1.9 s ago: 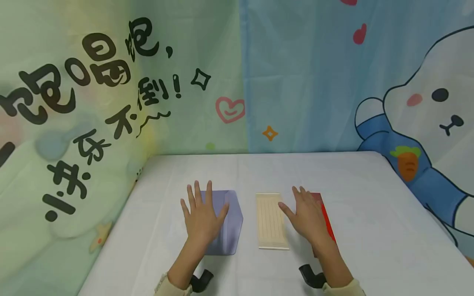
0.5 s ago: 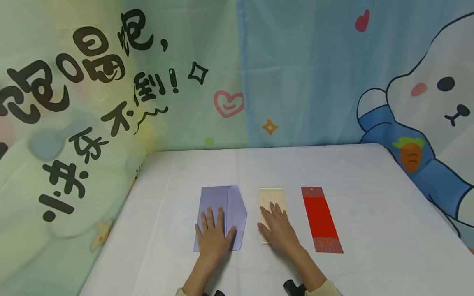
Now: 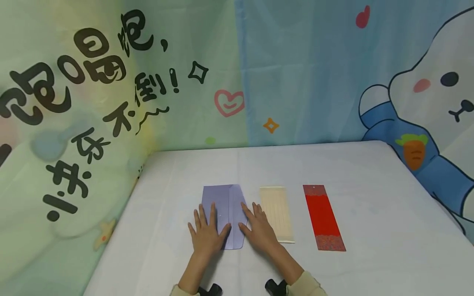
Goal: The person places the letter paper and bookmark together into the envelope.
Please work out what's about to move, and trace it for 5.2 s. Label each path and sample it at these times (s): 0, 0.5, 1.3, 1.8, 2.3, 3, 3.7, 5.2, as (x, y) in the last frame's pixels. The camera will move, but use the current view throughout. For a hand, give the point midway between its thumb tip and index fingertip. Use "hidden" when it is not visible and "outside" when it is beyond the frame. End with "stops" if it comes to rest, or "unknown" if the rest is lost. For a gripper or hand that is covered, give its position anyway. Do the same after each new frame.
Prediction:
purple envelope: (224, 215) (224, 215) (224, 216) (225, 218) (226, 216) (232, 212) (230, 219) (232, 221)
left hand: (231, 211) (232, 215) (233, 216) (233, 216) (231, 210) (243, 205) (242, 200) (247, 204)

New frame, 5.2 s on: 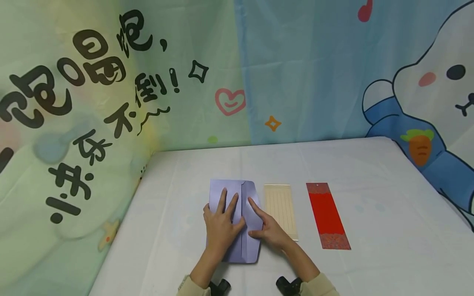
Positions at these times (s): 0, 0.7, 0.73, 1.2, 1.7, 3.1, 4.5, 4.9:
purple envelope: (234, 220) (229, 216) (229, 216) (228, 215) (226, 216) stops
left hand: (249, 203) (241, 199) (241, 199) (239, 199) (237, 199) stops
right hand: (257, 214) (285, 206) (286, 206) (287, 209) (288, 208) (285, 211) (287, 208) (287, 207)

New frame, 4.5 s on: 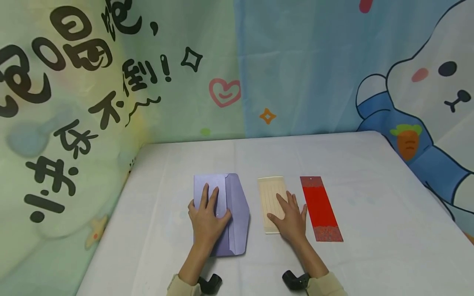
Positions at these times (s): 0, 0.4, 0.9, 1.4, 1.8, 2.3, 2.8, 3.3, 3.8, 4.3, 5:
cream folded letter paper: (274, 205) (274, 203) (278, 204) (265, 204) (252, 211) (247, 215) (246, 214) stops
right hand: (282, 202) (282, 201) (285, 197) (273, 197) (262, 205) (255, 207) (257, 207) (252, 207) stops

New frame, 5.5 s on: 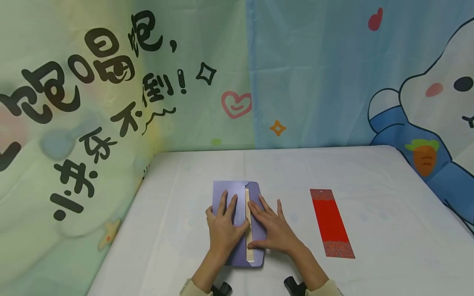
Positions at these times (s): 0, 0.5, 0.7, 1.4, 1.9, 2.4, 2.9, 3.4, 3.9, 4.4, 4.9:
right hand: (258, 222) (258, 224) (258, 224) (260, 222) (261, 223) (302, 202) (332, 213) (333, 213) (334, 211) (336, 208) (335, 204)

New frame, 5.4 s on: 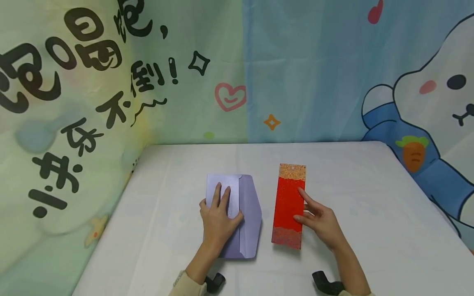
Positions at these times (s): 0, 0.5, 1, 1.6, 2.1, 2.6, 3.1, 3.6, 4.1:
red bookmark: (290, 206) (263, 217) (258, 216) (256, 215) (256, 215) (253, 218) (253, 218) stops
right hand: (304, 199) (276, 210) (271, 209) (269, 208) (267, 208) (262, 211) (262, 212) (265, 214) (263, 217)

